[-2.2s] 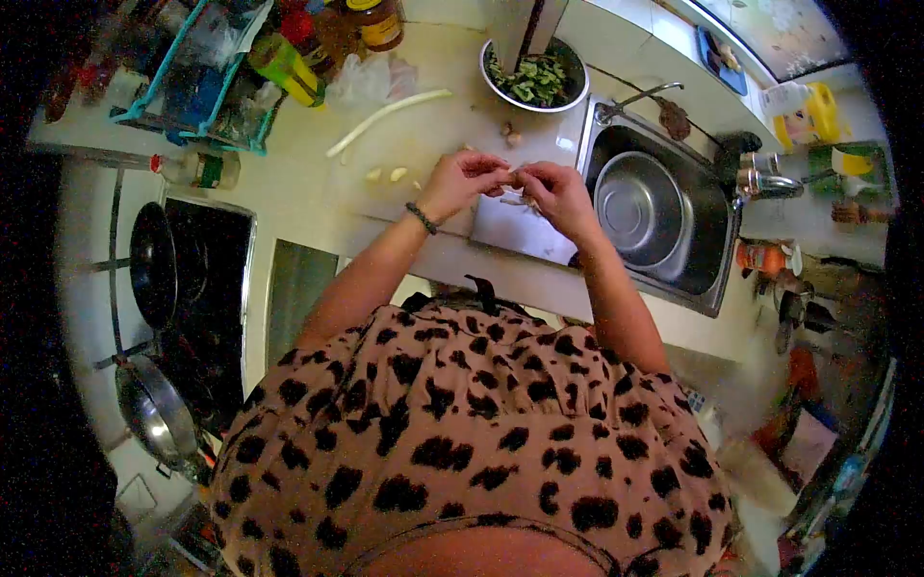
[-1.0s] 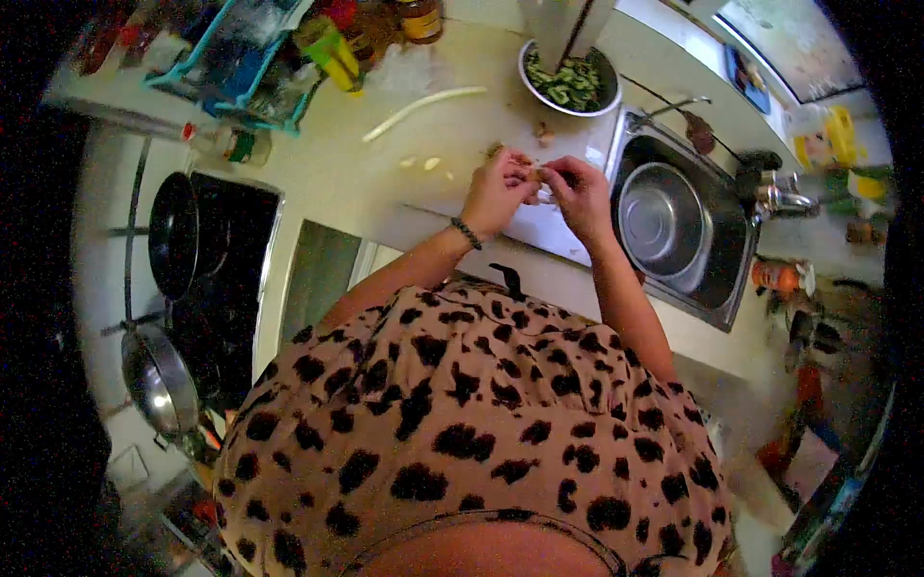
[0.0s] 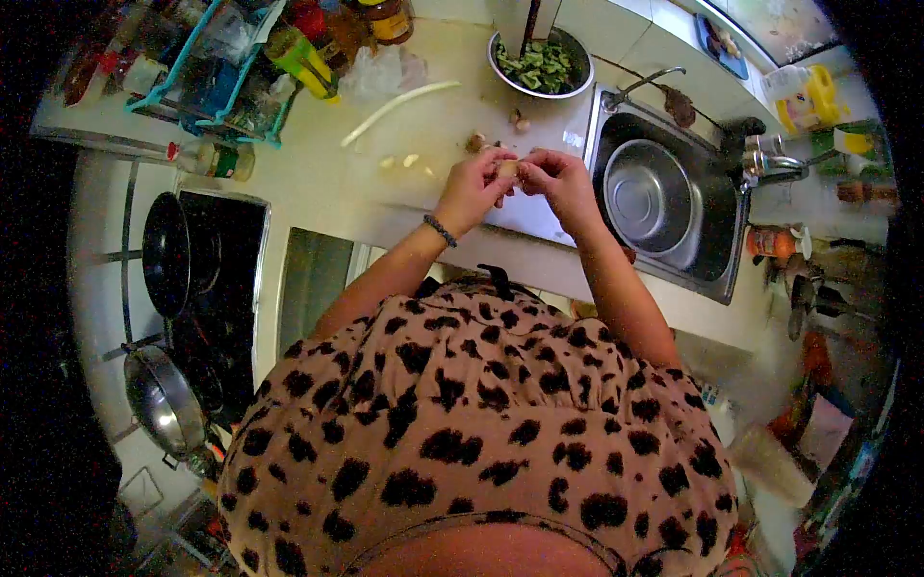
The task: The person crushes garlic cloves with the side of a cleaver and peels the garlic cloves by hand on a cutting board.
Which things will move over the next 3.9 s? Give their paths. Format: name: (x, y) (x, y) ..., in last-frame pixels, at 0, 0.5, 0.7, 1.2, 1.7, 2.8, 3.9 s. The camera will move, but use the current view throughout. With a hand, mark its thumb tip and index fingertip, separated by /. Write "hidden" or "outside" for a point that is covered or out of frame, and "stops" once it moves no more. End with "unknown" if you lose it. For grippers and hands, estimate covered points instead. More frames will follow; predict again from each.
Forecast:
cleaver with wooden handle: (537, 219) (537, 219) (537, 219) (537, 219) (537, 219) (537, 219) (579, 214)
garlic clove: (507, 169) (493, 152) (495, 151) (507, 158) (495, 138) (571, 159) (448, 140)
left hand: (513, 172)/(513, 162) (501, 151)/(519, 158) (492, 149)/(512, 158) (507, 156)/(504, 158) (492, 135)/(501, 138) (535, 155)/(536, 148) (547, 181)/(553, 173)
right hand: (523, 165)/(521, 169) (517, 169)/(517, 174) (526, 153)/(525, 146) (514, 156)/(512, 157) (508, 161)/(510, 161) (571, 157)/(574, 155) (607, 250)/(607, 239)

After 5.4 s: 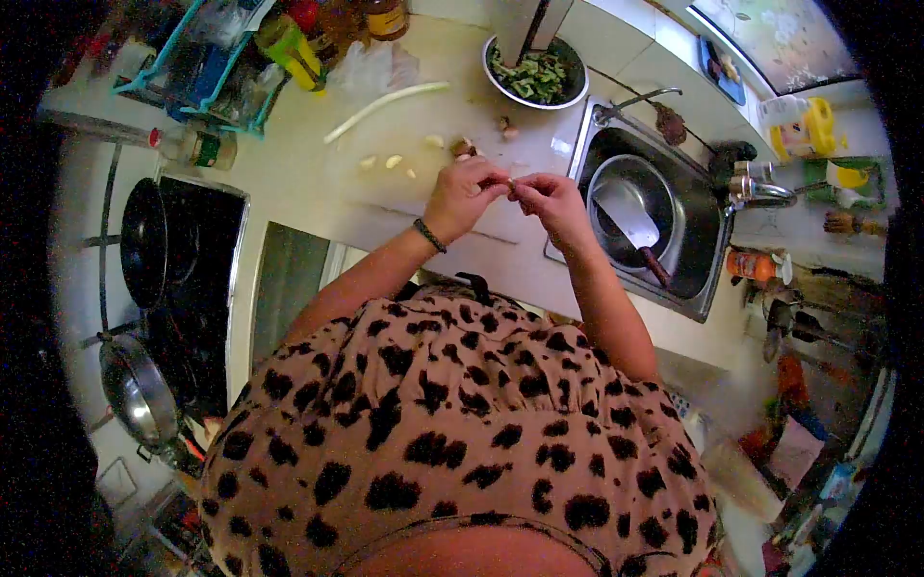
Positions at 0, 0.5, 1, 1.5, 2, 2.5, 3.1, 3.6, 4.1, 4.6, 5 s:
garlic clove: (510, 183) (481, 164) (499, 174) (506, 165) (502, 180) (498, 188) (494, 172) (488, 176) (494, 194) (481, 191) (487, 177)
left hand: (504, 186)/(504, 173) (475, 163)/(484, 157) (491, 180)/(493, 171) (496, 165)/(502, 160) (496, 195)/(495, 180) (498, 192)/(500, 182) (488, 177)/(498, 173) (478, 182)/(480, 171) (489, 200)/(493, 190) (477, 183)/(491, 183) (479, 177)/(488, 174)
right hand: (518, 184)/(512, 188) (503, 181)/(504, 180) (500, 172)/(504, 171) (523, 163)/(520, 162) (506, 182)/(506, 187) (503, 192)/(506, 193) (503, 175)/(506, 165) (494, 180)/(498, 174) (497, 197)/(503, 191) (482, 225)/(478, 214) (496, 184)/(499, 179)

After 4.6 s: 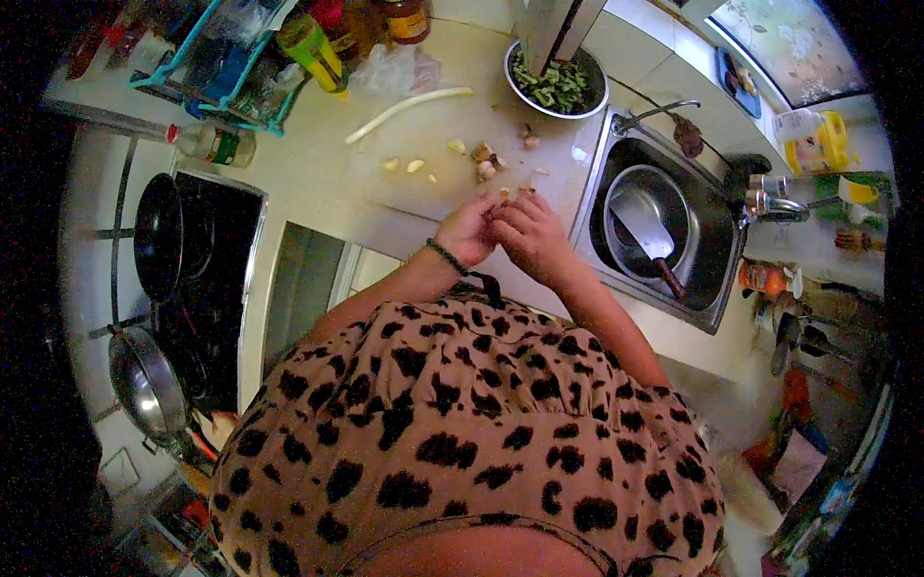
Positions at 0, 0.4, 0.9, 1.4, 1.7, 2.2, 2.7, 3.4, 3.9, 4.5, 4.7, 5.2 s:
garlic clove: (501, 199) (508, 186) (489, 180) (500, 180) (497, 179) (494, 174) (438, 163) (440, 153) stops
garlic clove: (485, 170) (485, 170) hidden hidden hidden hidden hidden (507, 164) (523, 187) (531, 185) (522, 184) (516, 188)
left hand: (498, 192)/(513, 191) (501, 186)/(510, 183) (483, 173)/(499, 173) (494, 181)/(503, 189) (490, 179)/(499, 185) (492, 177)/(492, 171) (506, 209)/(504, 188) (493, 165)/(494, 164) (512, 186)/(514, 190) (521, 194)/(517, 197) (520, 192)/(521, 185) (513, 194)/(507, 184)
right hand: (503, 233)/(500, 223) (518, 194)/(521, 189) (502, 203)/(503, 190) (514, 192)/(515, 184) (509, 194)/(509, 184) (503, 183)/(501, 171) (451, 167)/(447, 154) (517, 162)/(508, 156) (529, 186)/(518, 174) (530, 183)/(519, 175) (526, 186)/(524, 181) (523, 189)/(522, 187)

